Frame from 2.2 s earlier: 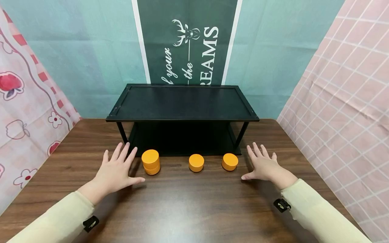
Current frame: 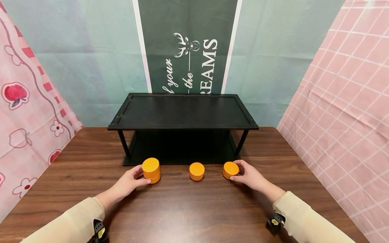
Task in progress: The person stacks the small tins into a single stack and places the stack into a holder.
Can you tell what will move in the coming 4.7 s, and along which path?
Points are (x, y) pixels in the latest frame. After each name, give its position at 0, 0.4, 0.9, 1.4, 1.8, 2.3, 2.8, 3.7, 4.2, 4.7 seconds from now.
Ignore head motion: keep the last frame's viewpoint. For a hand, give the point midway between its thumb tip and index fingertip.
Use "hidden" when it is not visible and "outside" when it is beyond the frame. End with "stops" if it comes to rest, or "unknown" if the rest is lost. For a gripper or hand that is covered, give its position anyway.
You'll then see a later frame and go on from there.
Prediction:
small round orange tin: (231, 170) (232, 170) (234, 166) (236, 164) (237, 161) (238, 159) (233, 156) (224, 153) (220, 152) (217, 151)
right hand: (236, 172) (237, 172) (239, 168) (242, 166) (243, 163) (244, 160) (239, 157) (229, 153) (226, 153) (223, 152)

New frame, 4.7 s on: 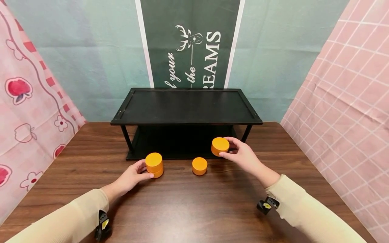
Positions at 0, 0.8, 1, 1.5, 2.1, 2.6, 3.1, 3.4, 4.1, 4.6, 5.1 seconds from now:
small round orange tin: (220, 146) (211, 147) (210, 147) (206, 147) (199, 147) (195, 148) (188, 148) (183, 149) (175, 149) (166, 151) (158, 152)
right hand: (225, 147) (216, 147) (215, 147) (211, 148) (204, 148) (200, 149) (193, 149) (188, 150) (179, 150) (169, 152) (161, 153)

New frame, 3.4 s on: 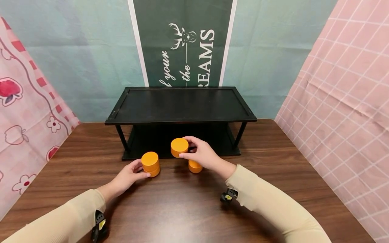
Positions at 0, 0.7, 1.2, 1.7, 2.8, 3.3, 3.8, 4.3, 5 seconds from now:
small round orange tin: (179, 148) (171, 148) (162, 150) (154, 151) (149, 154) stops
right hand: (184, 148) (175, 149) (165, 151) (157, 152) (156, 153) (168, 151) (180, 148) (194, 148) (207, 149)

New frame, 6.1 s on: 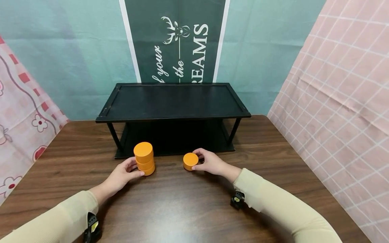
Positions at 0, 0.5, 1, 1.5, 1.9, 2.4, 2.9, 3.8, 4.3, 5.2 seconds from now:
small round orange tin: (191, 161) (191, 155) (192, 145) (193, 141) (193, 135) (188, 134) (179, 135) (163, 137) (150, 140) (142, 143)
right hand: (196, 162) (196, 156) (199, 145) (199, 141) (199, 136) (194, 134) (185, 134) (167, 136) (154, 140) (146, 142)

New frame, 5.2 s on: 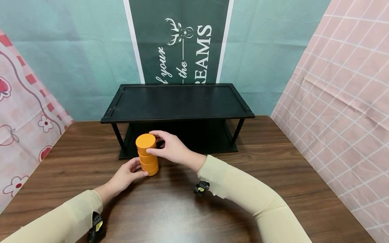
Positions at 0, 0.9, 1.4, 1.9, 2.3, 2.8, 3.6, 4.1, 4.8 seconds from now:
stack of two orange tins: (150, 168) (150, 168) (150, 168) (149, 168) (151, 169) (154, 167) (164, 166) (171, 165) (177, 163)
small round orange tin: (147, 157) (147, 157) (147, 157) (148, 159) (150, 159) (154, 158) (164, 156) (171, 155) (177, 153)
small round orange tin: (146, 144) (146, 144) (146, 144) (146, 144) (147, 146) (151, 144) (163, 141) (170, 140) (177, 138)
left hand: (149, 167) (149, 167) (149, 167) (149, 167) (150, 168) (154, 167) (164, 164) (170, 163) (177, 161)
right hand: (150, 142) (154, 166) (153, 163) (155, 168) (156, 169) (159, 169) (169, 166) (175, 165) (181, 164)

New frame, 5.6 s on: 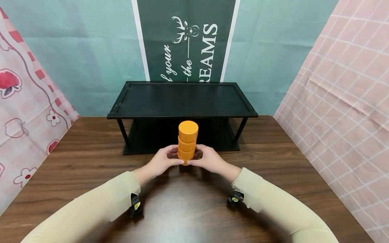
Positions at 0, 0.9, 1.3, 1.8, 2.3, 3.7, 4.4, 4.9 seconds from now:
stack of two orange tins: (186, 157) (190, 147) (191, 143) (192, 137) (194, 126) (193, 100) stops
small round orange tin: (187, 146) (192, 136) (192, 131) (194, 123) (196, 109) (195, 83) stops
small round orange tin: (188, 132) (194, 121) (195, 115) (196, 106) (197, 91) (196, 66) stops
left hand: (186, 155) (191, 146) (192, 142) (193, 136) (195, 125) (194, 99) stops
right hand: (191, 157) (196, 149) (196, 144) (198, 138) (200, 127) (198, 100) stops

